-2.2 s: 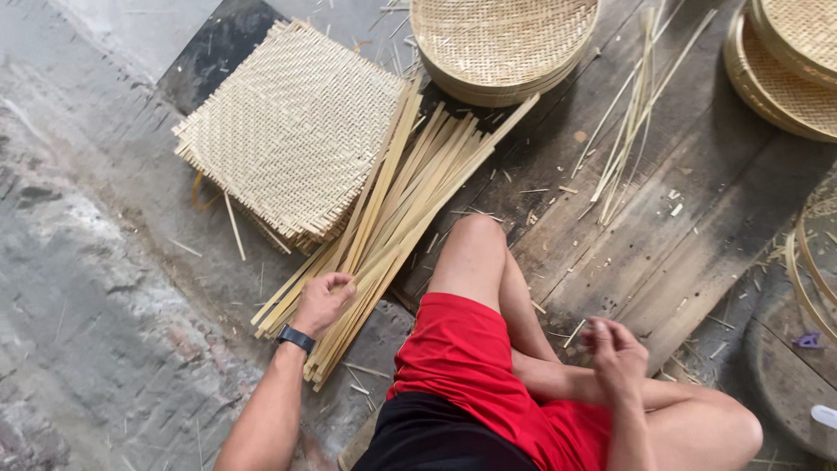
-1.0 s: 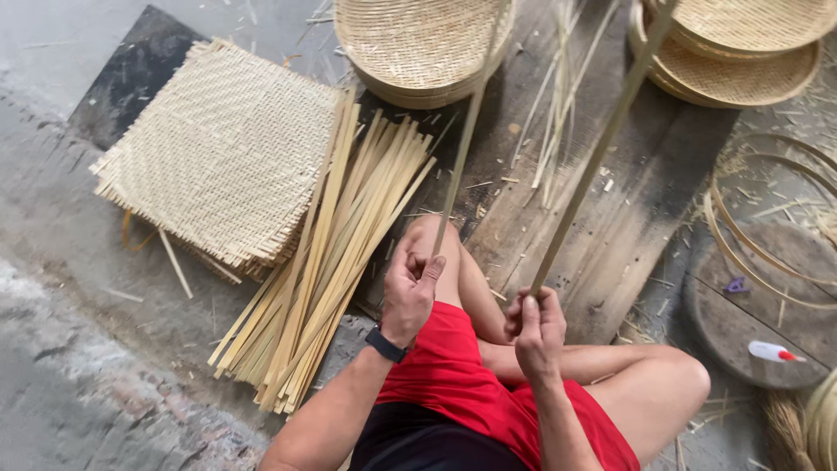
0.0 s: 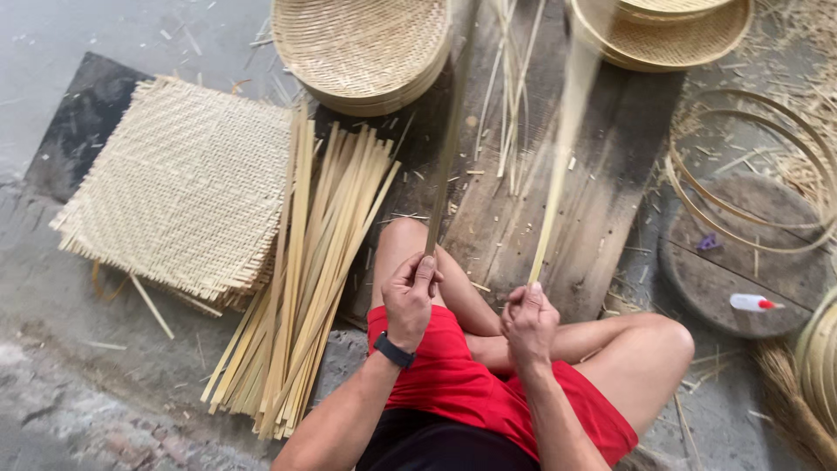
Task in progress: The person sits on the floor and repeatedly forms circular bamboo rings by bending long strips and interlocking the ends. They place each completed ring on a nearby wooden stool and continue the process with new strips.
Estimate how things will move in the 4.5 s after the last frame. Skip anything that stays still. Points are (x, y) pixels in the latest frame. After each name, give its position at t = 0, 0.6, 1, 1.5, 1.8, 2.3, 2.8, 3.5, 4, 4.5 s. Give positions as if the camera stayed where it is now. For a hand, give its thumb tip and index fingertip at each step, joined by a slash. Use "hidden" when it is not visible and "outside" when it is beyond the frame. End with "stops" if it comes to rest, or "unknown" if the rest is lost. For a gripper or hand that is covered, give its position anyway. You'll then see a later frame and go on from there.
long flat bamboo strip: (451, 131) (459, 138) (376, 282) (446, 304) (458, 339) (458, 346) (452, 350) (429, 368) (382, 317) (331, 260)
long flat bamboo strip: (566, 137) (557, 147) (603, 165) (737, 221) (812, 255) (721, 233) (702, 235) (659, 199) (530, 87) (494, 59)
left hand: (428, 263)/(436, 254) (418, 282)/(425, 273) (374, 295)/(390, 272) (492, 264)/(496, 272) (535, 296)/(542, 281) (545, 299)/(551, 300) (544, 297)/(547, 308) (517, 294)/(522, 311) (424, 200)/(435, 212) (401, 176)/(412, 188)
right hand: (533, 284)/(511, 298) (509, 287)/(499, 277) (519, 279)/(512, 268) (601, 282)/(583, 273) (638, 272)/(616, 269) (615, 271)/(596, 275) (598, 273)/(581, 277) (526, 286)/(523, 292) (498, 156)/(497, 164) (475, 144)/(477, 147)

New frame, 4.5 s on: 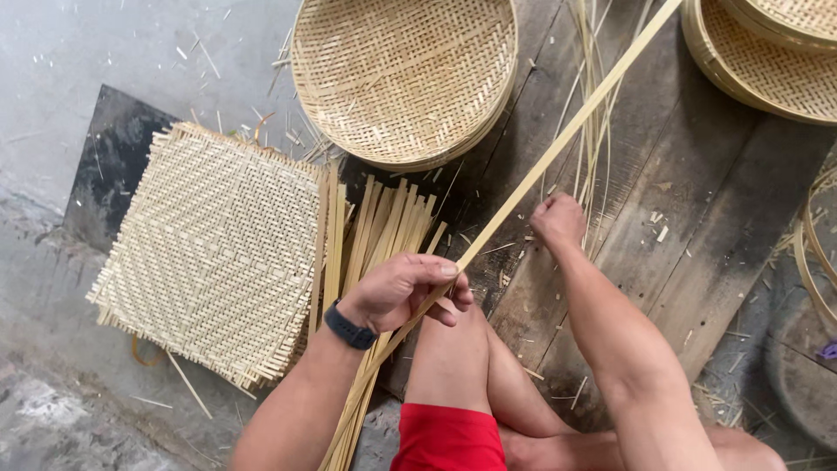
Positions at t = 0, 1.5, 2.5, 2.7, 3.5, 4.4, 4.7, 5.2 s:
long flat bamboo strip: (366, 379) hidden hidden hidden (351, 442) (340, 460) (349, 468) outside
long flat bamboo strip: (575, 124) (836, 352) outside outside outside outside (826, 277) outside
thin bamboo binding strip: (585, 118) hidden (635, 293) (789, 425) (519, 382) (483, 358) (665, 325) (502, 346)
left hand: (446, 267)/(459, 281) (569, 419)/(574, 430) (563, 391)/(564, 398) (558, 410)/(559, 419) (539, 389)/(544, 393) (547, 395)/(559, 395) (543, 375)/(542, 390) (553, 408)/(561, 414)
right hand: (536, 193)/(538, 195) (587, 428)/(585, 425) (611, 463)/(610, 462) (641, 453)/(633, 464) (574, 445)/(582, 435) (583, 439)/(584, 422) (591, 453)/(583, 453) (568, 413)/(568, 407)

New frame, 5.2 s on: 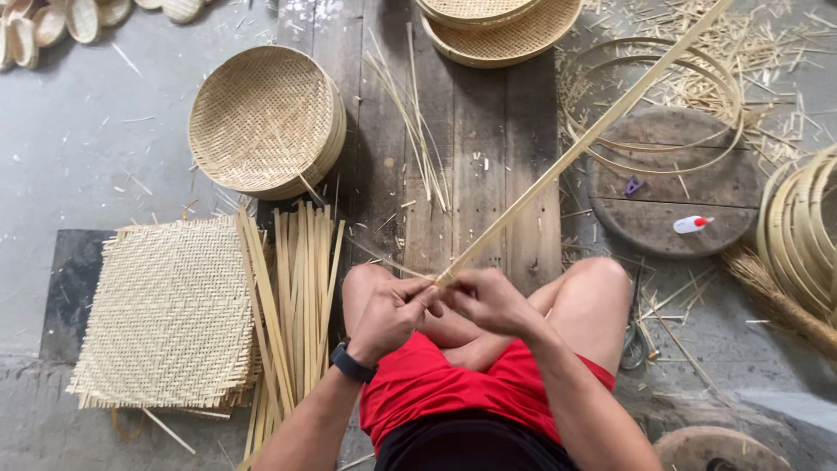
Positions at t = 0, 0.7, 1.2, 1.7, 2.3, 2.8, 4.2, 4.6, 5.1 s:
long flat bamboo strip: (307, 399) (321, 410) (301, 402) (228, 364) (96, 295) (191, 285) (320, 385) (333, 362) (286, 326)
long flat bamboo strip: (591, 135) (678, 198) (636, 153) (551, 112) (481, 136) (599, 253) (595, 115) (585, 109) (646, 151)
thin bamboo binding strip: (373, 255) (472, 226) (353, 263) (524, 227) (411, 291) (365, 196) (355, 229) (467, 274) (489, 350)
left hand: (438, 293)/(448, 298) (463, 324)/(470, 336) (443, 286)/(444, 285) (422, 243)/(425, 233) (274, 223)/(286, 219) (432, 287)/(432, 284) (460, 253)/(447, 270) (458, 256)/(453, 253) (447, 245)/(447, 242)
right hand: (440, 285)/(441, 282) (434, 264)/(434, 279) (445, 297)/(441, 288) (473, 265)/(455, 260) (410, 285)/(406, 274) (428, 248)/(437, 248) (465, 273)/(465, 272) (491, 250)/(478, 255) (466, 302)/(488, 321)

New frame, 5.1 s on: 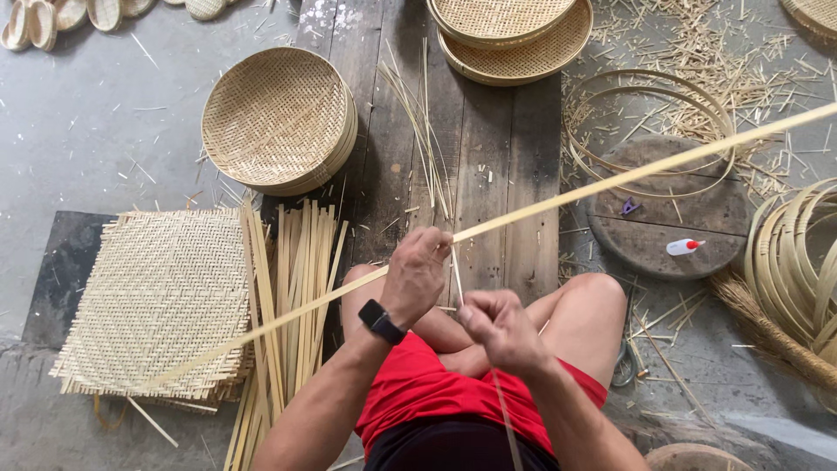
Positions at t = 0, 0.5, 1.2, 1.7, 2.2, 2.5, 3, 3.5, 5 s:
long flat bamboo strip: (288, 317) (289, 336) (271, 370) (237, 323) (329, 313) (276, 297) (349, 320) (356, 319) (472, 330)
long flat bamboo strip: (647, 169) (647, 155) (621, 212) (618, 271) (640, 299) (626, 292) (575, 308) (594, 298) (484, 256)
thin bamboo binding strip: (487, 353) (492, 337) (555, 263) (743, 276) (682, 284) (637, 291) (540, 305) (524, 299) hidden
left hand: (452, 249)/(452, 245) (447, 258)/(446, 244) (477, 290)/(469, 291) (412, 296)/(407, 296) (235, 312)/(248, 299) (92, 290)/(93, 267) (416, 231)/(419, 243) (465, 260)/(461, 276) (384, 296)/(402, 309)
right hand: (466, 305)/(487, 325) (479, 304)/(483, 322) (600, 200)/(578, 215) (799, 246)/(786, 243) (767, 287)/(765, 284) (760, 240)/(764, 229) (541, 267)/(506, 252) (524, 281)/(477, 273) (570, 250)/(561, 243)

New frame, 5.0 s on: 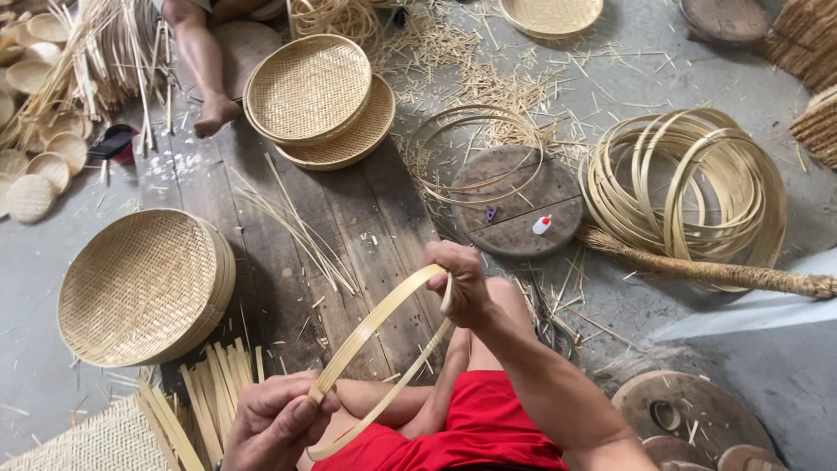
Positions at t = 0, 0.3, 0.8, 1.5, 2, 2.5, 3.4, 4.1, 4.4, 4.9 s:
long flat bamboo strip: (392, 392) (407, 378) (349, 267) (340, 254) (408, 259) (312, 303) (323, 351) (309, 318) (303, 304) (390, 291)
long flat bamboo strip: (373, 321) (367, 301) (355, 229) (364, 242) (431, 263) (424, 233) (402, 286) (494, 305) (408, 260) (466, 276)
thin bamboo binding strip: hidden hidden (402, 310) (385, 324) (388, 331) (284, 321) hidden hidden (307, 359) (420, 301)
left hand: (299, 407)/(326, 408) (295, 417)/(312, 414) (337, 357)/(351, 353) (354, 338)/(368, 329) (387, 351)/(399, 350) (384, 343)/(388, 346) (361, 375)/(368, 363) (401, 399)/(413, 389) (377, 363)/(379, 349) (409, 382)/(415, 379)
right hand: (430, 283)/(433, 276) (458, 234)/(453, 246) (445, 287)/(447, 294) (403, 323)/(407, 322) (382, 319)/(384, 317) (370, 327)/(372, 316) (352, 350)/(342, 349) (361, 346)/(370, 357) (379, 357)/(370, 343) (397, 341)/(399, 346)

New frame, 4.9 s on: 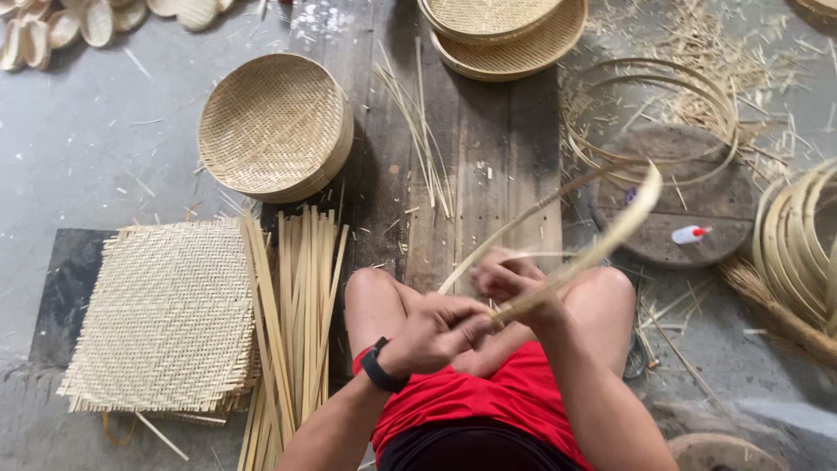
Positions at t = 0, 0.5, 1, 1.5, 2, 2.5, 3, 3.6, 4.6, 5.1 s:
long flat bamboo strip: (504, 232) (426, 203) (551, 246) (560, 234) (569, 222) (274, 367) (304, 401) (282, 387) (336, 361) (378, 353)
long flat bamboo strip: (595, 253) (566, 207) (600, 265) (496, 187) (563, 175) (630, 249) (630, 353) (313, 219) (346, 191) (367, 159)
thin bamboo binding strip: (530, 255) (402, 256) (438, 263) (464, 292) (486, 250) hidden hidden hidden hidden hidden
left hand: (486, 326)/(490, 326) (462, 293)/(470, 284) (482, 325)/(491, 324) (449, 284)/(456, 261) (456, 265)/(449, 246) (437, 269)/(435, 257) (455, 268)/(458, 255) (465, 246)/(472, 244) (478, 246)/(491, 264) (510, 249)/(516, 272)
right hand: (489, 282)/(487, 288) (471, 300)/(467, 285) (462, 268)/(458, 280) (476, 313)/(472, 308) (462, 256)/(443, 250) (456, 250)/(462, 249) (456, 240)/(458, 238) (479, 269)/(475, 262) (495, 251)/(485, 254) (517, 226)/(513, 233)

